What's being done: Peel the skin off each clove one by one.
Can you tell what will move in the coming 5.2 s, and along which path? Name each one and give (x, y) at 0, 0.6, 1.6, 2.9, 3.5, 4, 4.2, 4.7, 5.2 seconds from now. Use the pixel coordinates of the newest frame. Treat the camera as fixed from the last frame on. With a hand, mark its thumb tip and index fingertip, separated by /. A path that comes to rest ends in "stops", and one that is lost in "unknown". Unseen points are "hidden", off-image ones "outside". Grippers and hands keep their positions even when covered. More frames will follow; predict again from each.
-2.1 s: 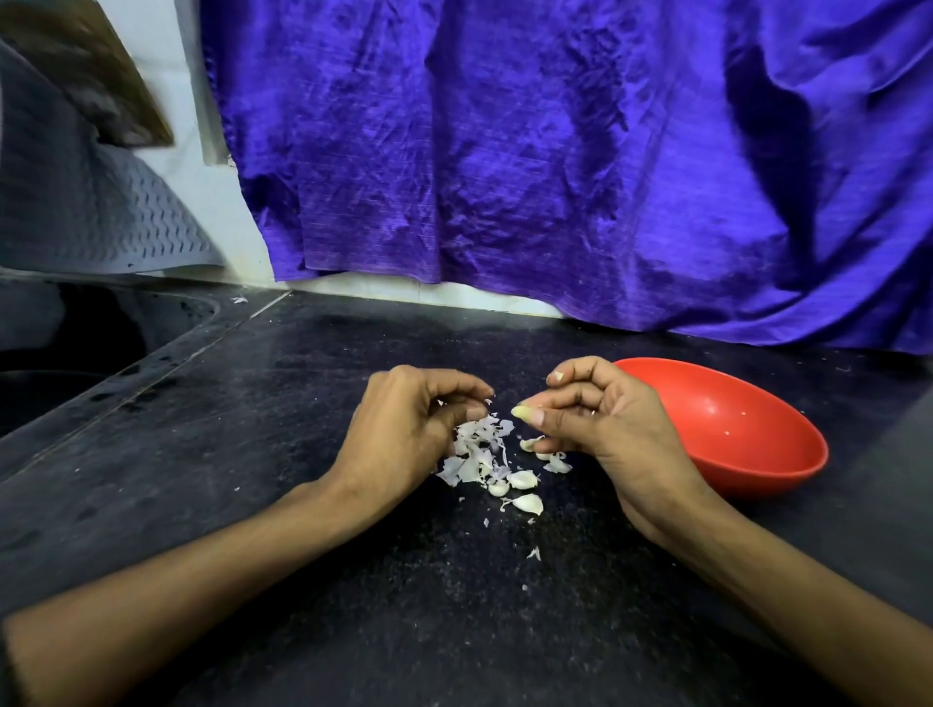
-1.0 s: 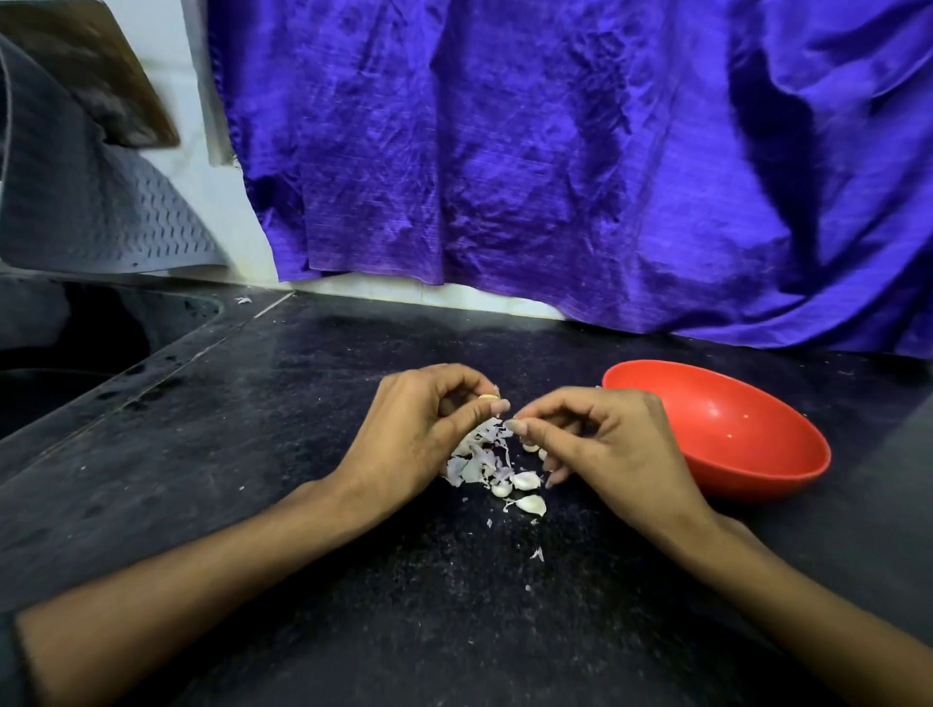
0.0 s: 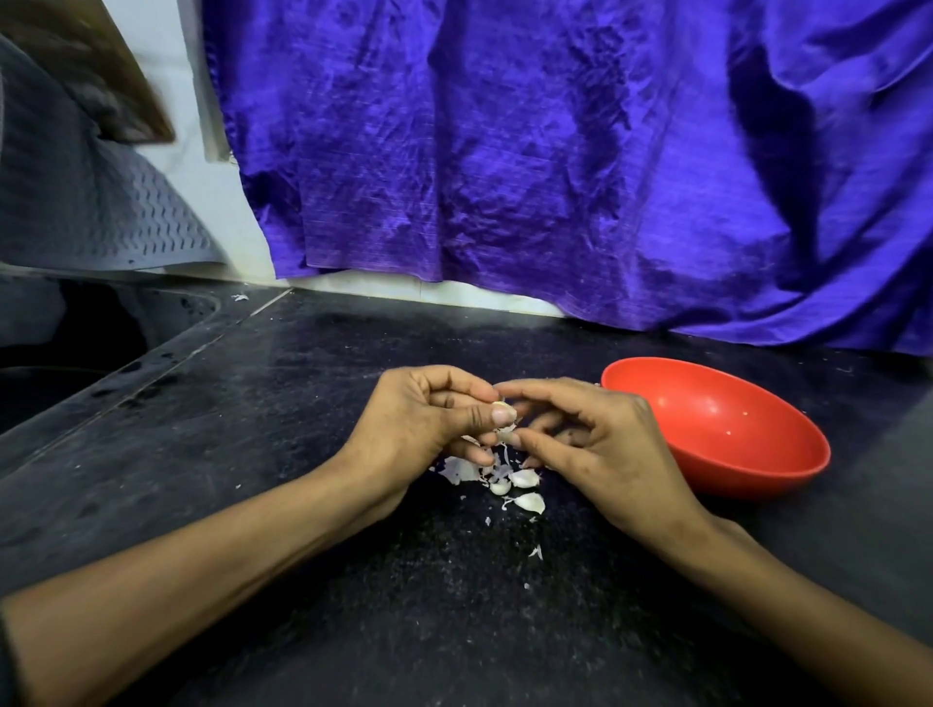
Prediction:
small garlic clove: (501, 411) (517, 410) (629, 398) (714, 449) stops
plump garlic clove: (529, 503) (529, 503) (529, 503) (529, 503) (527, 443) (510, 404) (504, 399) (505, 408) (516, 418)
left hand: (513, 421)/(501, 406) (513, 404)/(520, 421) (531, 407)/(588, 381) (460, 462)/(490, 448) (519, 427)/(527, 421) (505, 390)/(501, 387) (510, 400)/(502, 387) (508, 414)/(503, 398) (518, 426)/(518, 407)
right hand: (510, 437)/(494, 389) (515, 418)/(514, 404) (642, 406)/(624, 388) (554, 483)/(540, 476) (531, 450)/(539, 444) (512, 404)/(505, 394) (518, 402)/(508, 396) (521, 412)/(509, 410) (542, 376)/(530, 377)

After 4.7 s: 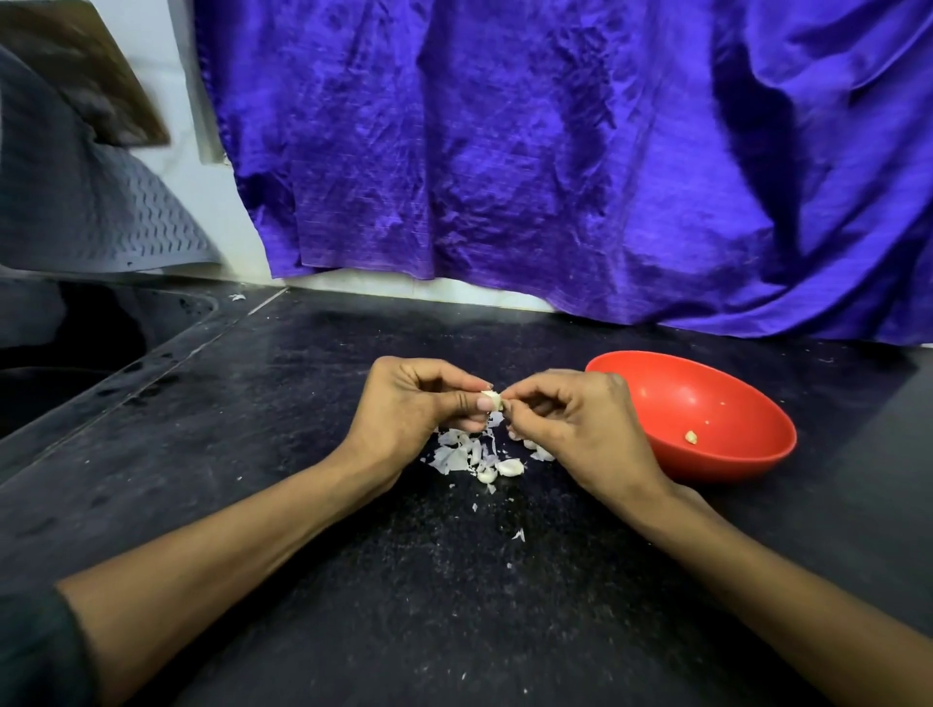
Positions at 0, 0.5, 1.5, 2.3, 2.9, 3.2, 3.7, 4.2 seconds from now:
plump garlic clove: (491, 401) (501, 410) (501, 394) (494, 402) (502, 397) (504, 388) (502, 382) (496, 389)
left hand: (493, 406)/(489, 392) (502, 418)/(503, 400) (495, 393)/(489, 369) (484, 388)/(452, 367) (487, 383)/(462, 369) (472, 384)/(487, 382) (498, 388)/(496, 381) (501, 385)/(485, 332)
right hand: (506, 404)/(495, 403) (525, 370)/(514, 371) (497, 406)/(488, 388) (490, 409)/(486, 387) (498, 403)/(493, 389) (502, 395)/(494, 384) (507, 388)/(495, 386) (500, 407)/(484, 394)

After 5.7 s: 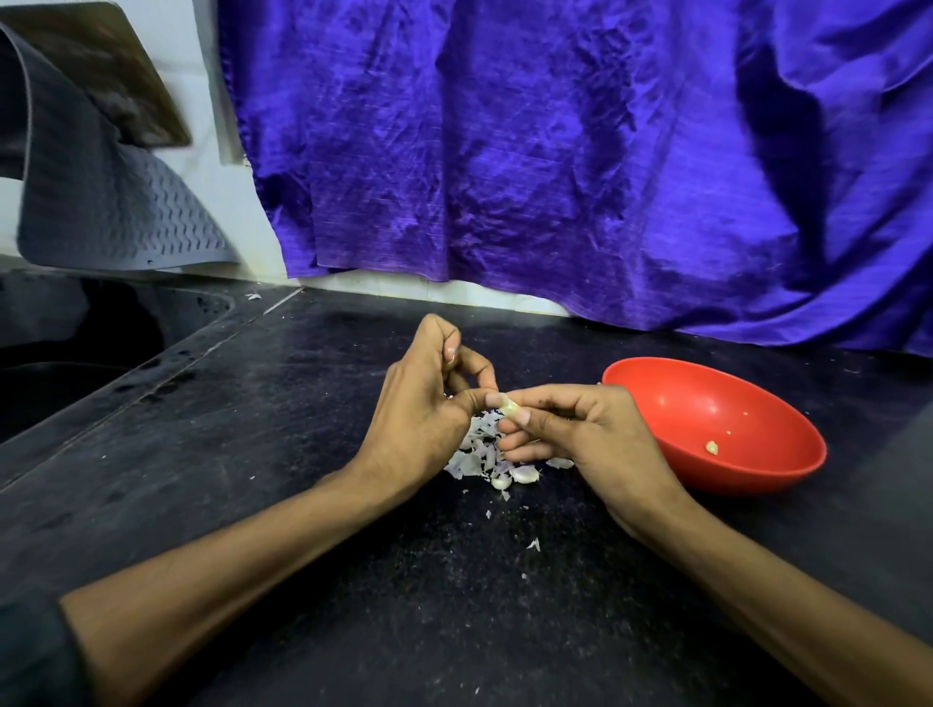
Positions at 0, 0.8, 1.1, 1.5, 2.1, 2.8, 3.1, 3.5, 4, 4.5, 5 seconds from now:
plump garlic clove: (509, 407) (506, 401) (506, 396) (518, 387) (518, 390) (518, 384) (525, 374) (517, 387) (517, 398) (520, 391) (524, 377)
left hand: (489, 396)/(453, 364) (482, 389)/(463, 370) (476, 387)/(470, 373) (475, 387)/(492, 373) (499, 380)/(514, 387) (500, 385)/(510, 397) (501, 390)/(509, 386) (509, 385)/(501, 380) (509, 390)/(509, 390) (514, 395)/(514, 400) (495, 394)/(511, 382)
right hand: (510, 410)/(494, 402) (515, 405)/(494, 396) (513, 400)/(493, 393) (525, 397)/(512, 387) (525, 393)/(513, 385) (529, 392)/(514, 380) (538, 387)/(515, 374) (528, 395)/(507, 393) (527, 410)/(506, 406) (523, 400)/(499, 399) (534, 386)/(512, 378)

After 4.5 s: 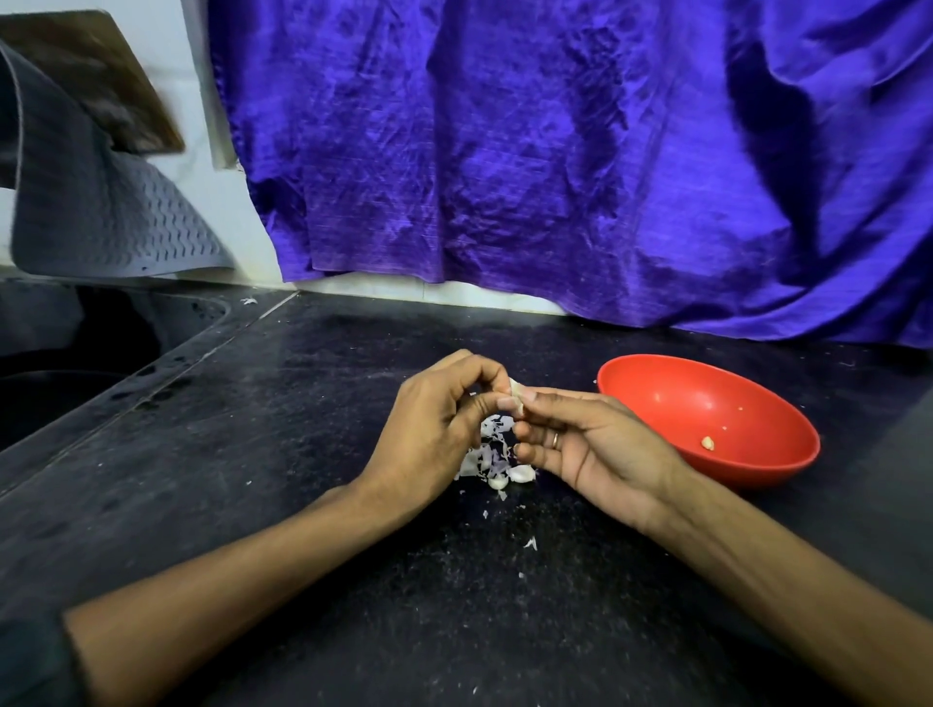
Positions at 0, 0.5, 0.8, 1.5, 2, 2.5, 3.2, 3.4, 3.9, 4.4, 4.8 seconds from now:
plump garlic clove: (515, 391) (519, 377) (521, 376) (521, 377) (519, 380) (507, 385) (512, 397) (513, 388) (499, 372) (507, 376) (510, 381)
left hand: (509, 395)/(509, 400) (491, 394)/(506, 382) (502, 393)/(502, 397) (499, 387)/(496, 398) (488, 378)/(505, 392) (508, 395)/(507, 384) (515, 403)/(516, 393) (512, 396)/(511, 386) (505, 386)/(502, 373) (510, 386)/(511, 374) (517, 402)/(512, 387)
right hand: (517, 400)/(495, 400) (529, 386)/(507, 378) (530, 386)/(512, 378) (528, 384)/(517, 377) (526, 389)/(518, 379) (520, 392)/(509, 384) (524, 393)/(514, 399) (531, 387)/(518, 390) (541, 368)/(532, 373) (528, 378)/(514, 375) (524, 385)/(517, 383)

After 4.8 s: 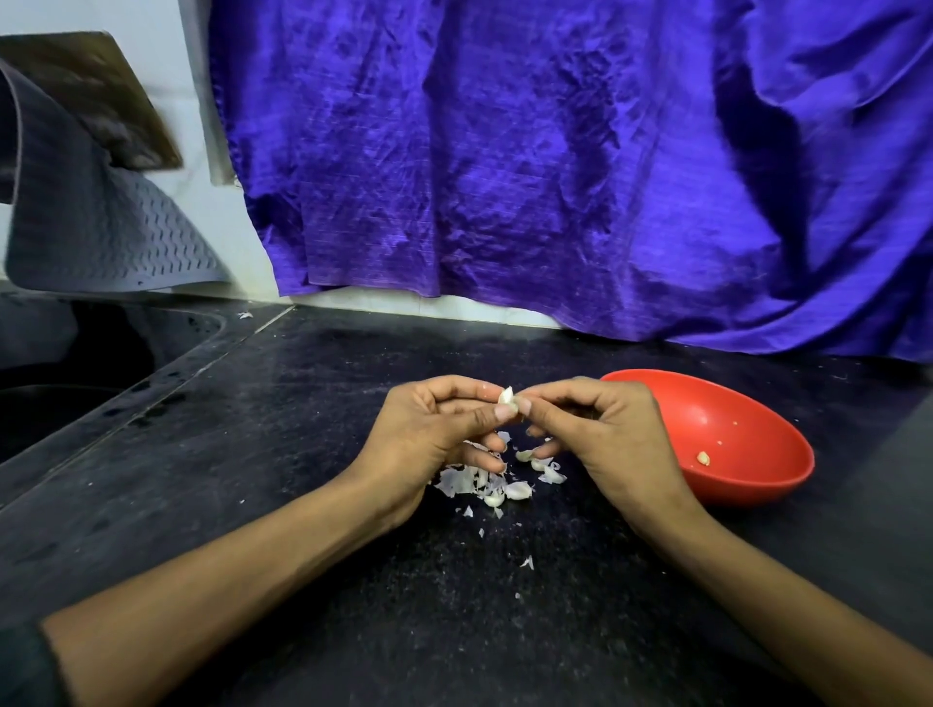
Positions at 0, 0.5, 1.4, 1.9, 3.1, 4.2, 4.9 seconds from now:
left hand: (512, 419)/(507, 403) (507, 421)/(504, 414) (501, 404)/(520, 400) (504, 417)/(515, 411) (490, 395)/(506, 383) (507, 407)/(519, 398) (502, 400)/(513, 386)
right hand: (520, 402)/(512, 399) (513, 412)/(509, 414) (527, 393)/(516, 385) (521, 404)/(508, 405) (520, 402)/(526, 408) (523, 401)/(516, 404) (521, 405)/(528, 381)

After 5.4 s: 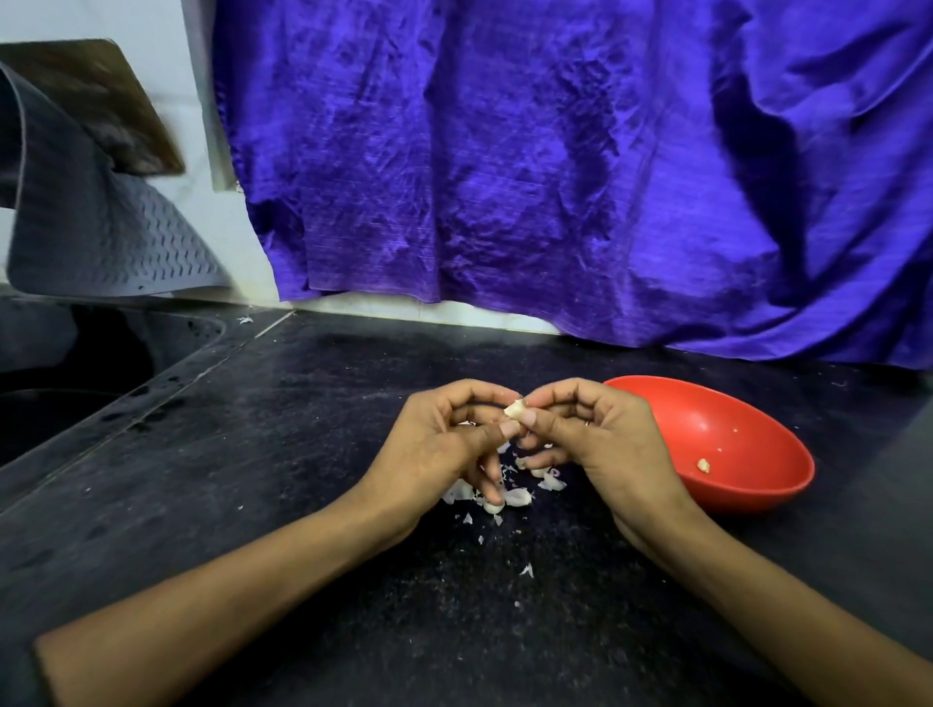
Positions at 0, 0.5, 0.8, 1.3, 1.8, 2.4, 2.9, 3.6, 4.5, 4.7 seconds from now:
plump garlic clove: (515, 411) (503, 407) (505, 415) (508, 424) (506, 417) (500, 403) (503, 403) (501, 401) (504, 432) (503, 435)
left hand: (516, 423)/(521, 406) (505, 423)/(506, 406) (507, 423)/(511, 409) (512, 430)/(515, 415) (510, 425)/(510, 412) (502, 411)/(509, 396) (503, 414)/(507, 393) (498, 408)/(508, 392) (504, 414)/(514, 423) (506, 416)/(514, 421)
right hand: (518, 416)/(522, 410) (521, 410)/(509, 406) (516, 416)/(508, 420) (513, 420)/(511, 424) (518, 414)/(513, 420) (538, 389)/(531, 394) (525, 398)/(536, 397) (519, 408)/(511, 400) (513, 435)/(514, 430) (510, 441)/(510, 439)

